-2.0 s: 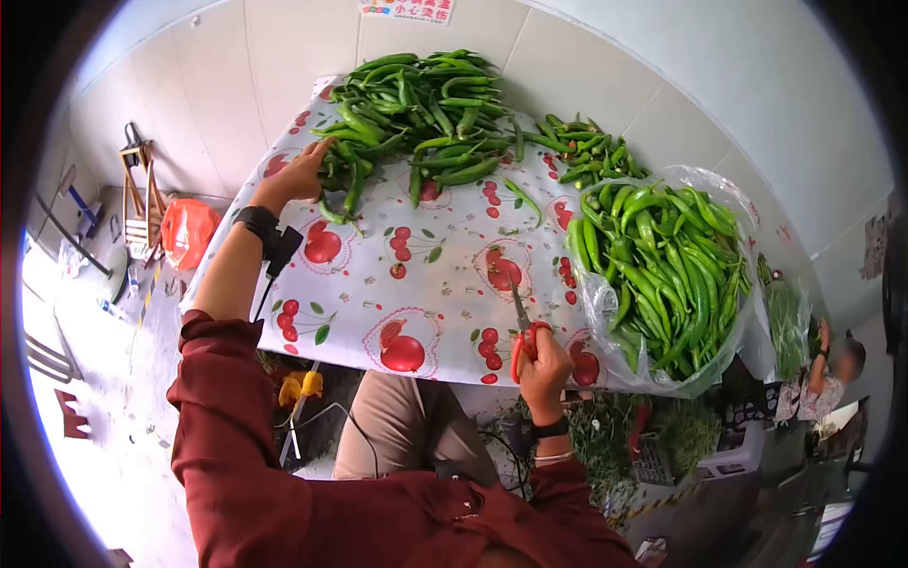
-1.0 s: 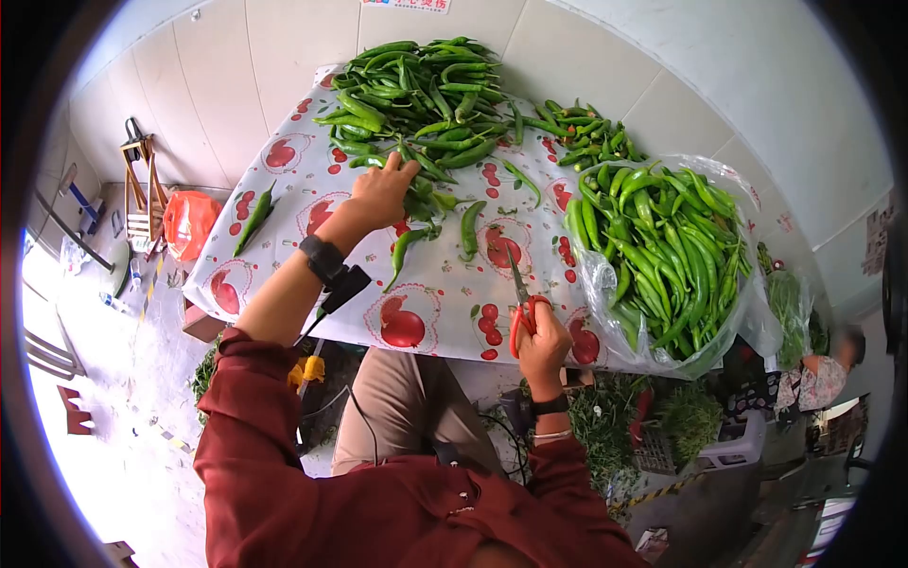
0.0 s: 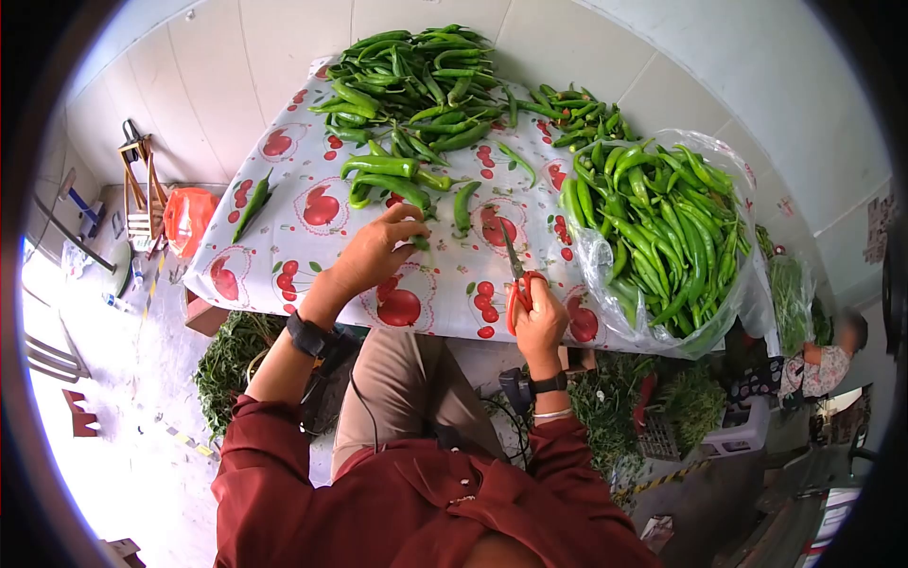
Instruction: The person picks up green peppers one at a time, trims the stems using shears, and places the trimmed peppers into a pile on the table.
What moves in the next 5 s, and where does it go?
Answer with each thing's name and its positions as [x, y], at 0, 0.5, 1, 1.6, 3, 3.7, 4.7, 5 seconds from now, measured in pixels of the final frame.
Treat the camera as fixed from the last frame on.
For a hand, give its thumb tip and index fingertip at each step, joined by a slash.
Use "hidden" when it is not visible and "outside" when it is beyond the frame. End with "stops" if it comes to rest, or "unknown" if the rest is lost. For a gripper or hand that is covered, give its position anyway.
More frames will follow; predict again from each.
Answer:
small slim green pepper: [413, 241] [451, 236] [467, 262] [467, 266] [419, 202] [458, 281] [444, 231] [504, 223]
long bright green pepper: [380, 166] [380, 166] [380, 166] [380, 166] [437, 189] [474, 286] [460, 238] [518, 208]
left hand: [405, 247]/[430, 233] [456, 253]/[449, 232] [474, 279]/[469, 256] [475, 281]/[469, 262] [432, 211]/[431, 178] [482, 290]/[468, 291] [466, 228]/[467, 234] [521, 190]/[524, 201]
right hand: [511, 287]/[525, 287] [500, 293]/[525, 290] [494, 297]/[526, 291] [499, 295]/[523, 292] [497, 292]/[530, 277] [498, 296]/[528, 285] [506, 293]/[530, 295] [511, 292]/[534, 297]

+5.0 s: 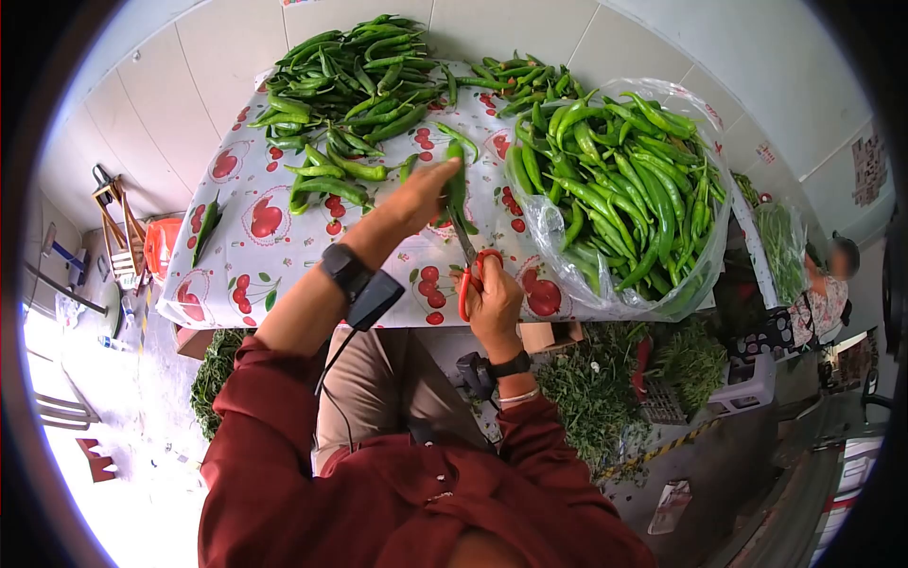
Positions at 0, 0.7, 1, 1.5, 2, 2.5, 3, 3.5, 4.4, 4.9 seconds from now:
red-handled scissors: [470, 257] [467, 256] [468, 254] [459, 250] [457, 252] stops
long bright green pepper: [455, 185] [475, 190] stops
thick dark green pepper: [333, 187] [333, 187] [357, 187] [379, 244] [387, 246] [384, 244] [335, 177] [337, 173] [388, 249] [407, 255]
medium green pepper: [316, 170] [316, 170] [316, 170] [316, 170] [316, 170] [316, 170] [322, 167] [326, 165] [366, 239] [387, 256]
left hand: [453, 166]/[461, 177] [331, 205]/[346, 182] [350, 203]/[353, 179] [377, 257]/[368, 239] [387, 259]/[373, 241] [373, 259]/[367, 239] [312, 187]/[325, 162] [314, 179]/[330, 154] [390, 251]/[390, 258] [405, 269]/[400, 280]
right hand: [452, 273]/[479, 275] [447, 274]/[477, 275] [446, 276]/[477, 276] [436, 280]/[473, 257] [436, 280]/[471, 264] [439, 277]/[470, 273] [441, 274]/[470, 270] [443, 275]/[470, 269] [437, 277]/[469, 262] [442, 274]/[467, 258]

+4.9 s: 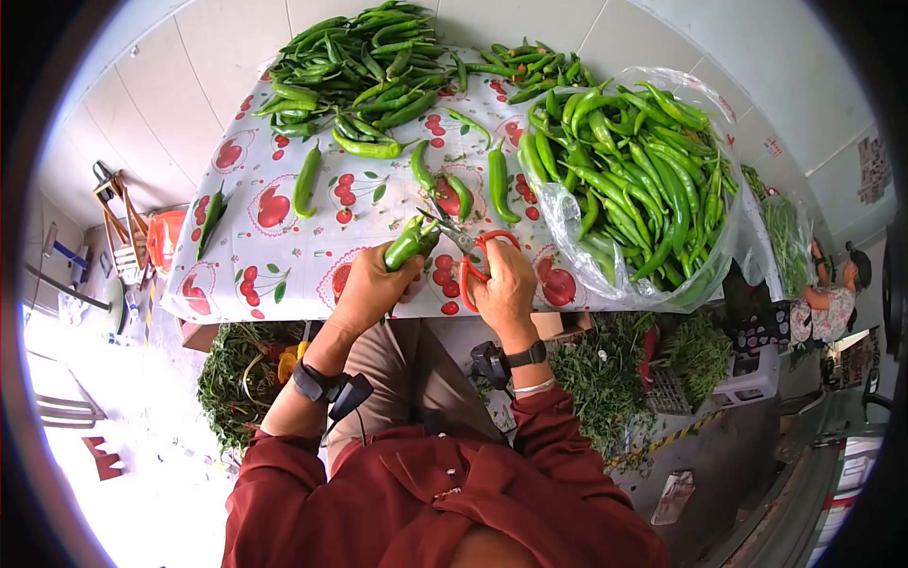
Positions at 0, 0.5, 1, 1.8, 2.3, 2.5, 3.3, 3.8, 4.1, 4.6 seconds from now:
thick dark green pepper: [423, 244] [430, 246] [384, 219] [488, 194] stops
medium green pepper: [403, 246] [412, 249] [356, 205] [497, 184] stops
large light green pepper: [367, 148] [367, 148] [367, 148] [385, 149] [386, 159] [384, 153] [402, 239] [403, 240] [302, 166] [309, 167]
left hand: [421, 259]/[415, 269] [425, 263]/[416, 275] [385, 221]/[390, 225] [388, 158]/[390, 132] [370, 168]/[377, 146] [378, 173]/[377, 150] [406, 257]/[408, 226] [403, 257]/[404, 227] [313, 180]/[296, 166] [315, 184]/[297, 179]
right hand: [458, 263]/[483, 247] [459, 262]/[485, 254] [463, 264]/[491, 261] [464, 264]/[491, 263] [463, 261]/[492, 267] [464, 262]/[494, 267] [452, 267]/[489, 253] stops

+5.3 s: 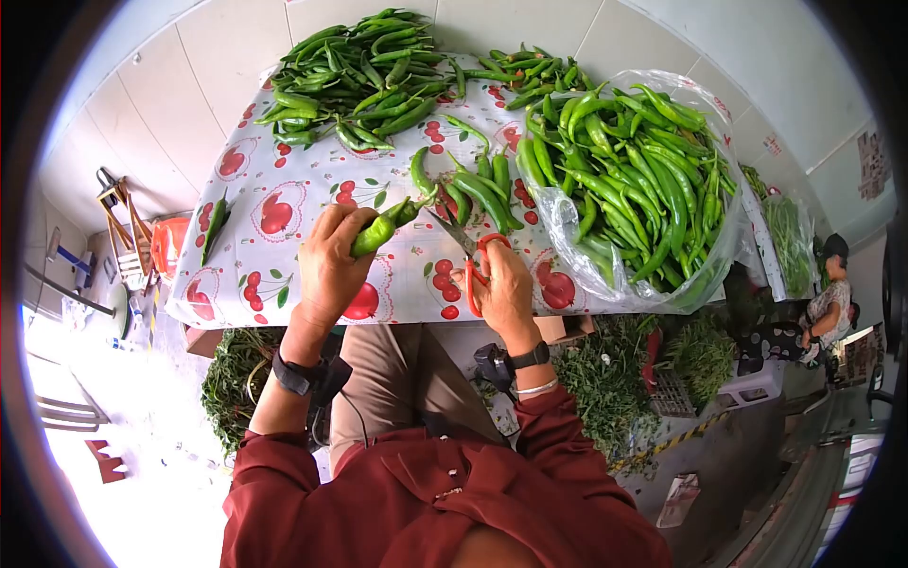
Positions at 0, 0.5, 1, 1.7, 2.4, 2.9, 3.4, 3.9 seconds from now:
red-handled scissors: [470, 247] [466, 256] [459, 264] [475, 263] stops
large light green pepper: [372, 236] [371, 239] [369, 226] [369, 194] [534, 212] stops
slightly curved green pepper: [402, 214] [404, 229] [398, 225] [393, 176] [513, 179] stops
left hand: [373, 241]/[373, 214] [363, 243]/[375, 215] [360, 226]/[382, 197] [378, 205]/[375, 182] [482, 165]/[477, 147] [389, 140]/[364, 105] [399, 134]/[375, 100] [399, 141]/[374, 105]
right hand: [450, 273]/[486, 264] [449, 280]/[484, 271] [447, 290]/[479, 278] [463, 279]/[483, 278] [468, 282]/[488, 279] [461, 282]/[489, 282] stops

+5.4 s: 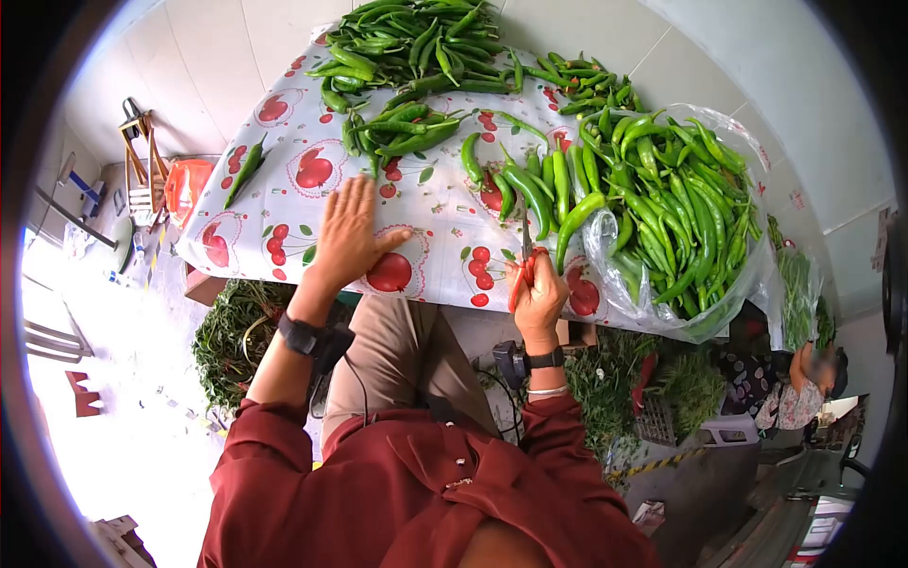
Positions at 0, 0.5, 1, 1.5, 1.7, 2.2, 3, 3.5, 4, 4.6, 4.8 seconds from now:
red-handled scissors: [526, 256] [598, 278] [575, 291] [541, 250] [537, 248] [531, 253] [538, 244] stops
left hand: [407, 233]/[363, 178] [510, 363]/[523, 304] [350, 199]/[345, 222] [330, 198]/[327, 213] [331, 197]/[327, 210] [332, 198]/[326, 210] [332, 200]/[327, 212] [330, 202]/[328, 213] [330, 201]/[326, 210] [330, 204]/[327, 216] [329, 204]/[325, 219]
right hand: [510, 260]/[529, 273] [579, 273]/[575, 273] [558, 287]/[556, 290] [519, 259]/[526, 270] [515, 257]/[527, 266] [512, 260]/[528, 262] [518, 253]/[525, 255] [516, 253]/[523, 256] stops

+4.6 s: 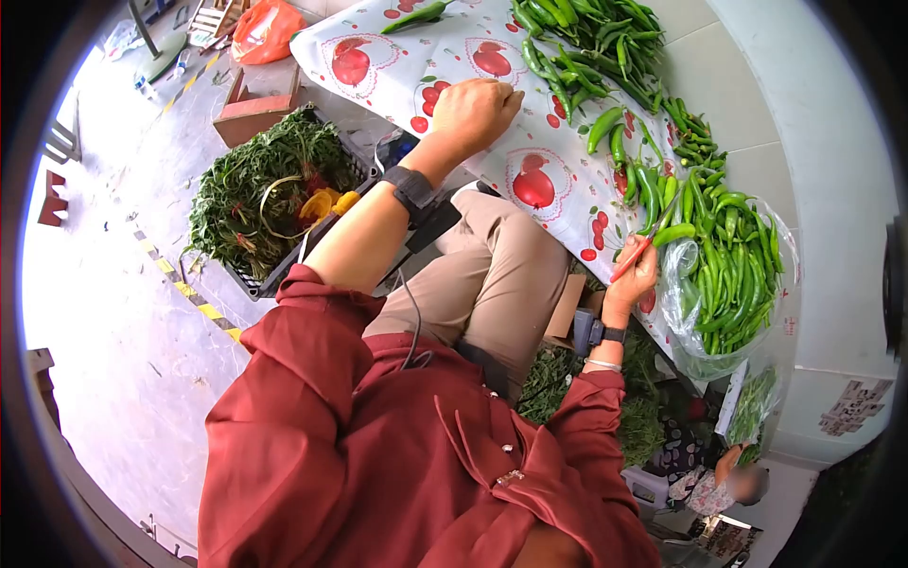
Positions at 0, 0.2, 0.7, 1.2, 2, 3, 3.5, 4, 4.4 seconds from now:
left hand: [522, 98]/[501, 106] [522, 97]/[499, 107] [519, 99]/[500, 105] [521, 99]/[500, 106] [515, 100]/[499, 105] [449, 196]/[436, 197] [438, 253]/[445, 254] [410, 274]/[408, 276] [397, 239]/[400, 238]
right hand: [630, 237]/[628, 241] [629, 240]/[626, 242] [629, 246]/[627, 246] [628, 246]/[628, 244] [628, 237]/[625, 238] [631, 250]/[629, 244] [633, 255]/[631, 250] [625, 253]/[629, 248] [622, 247]/[630, 243]

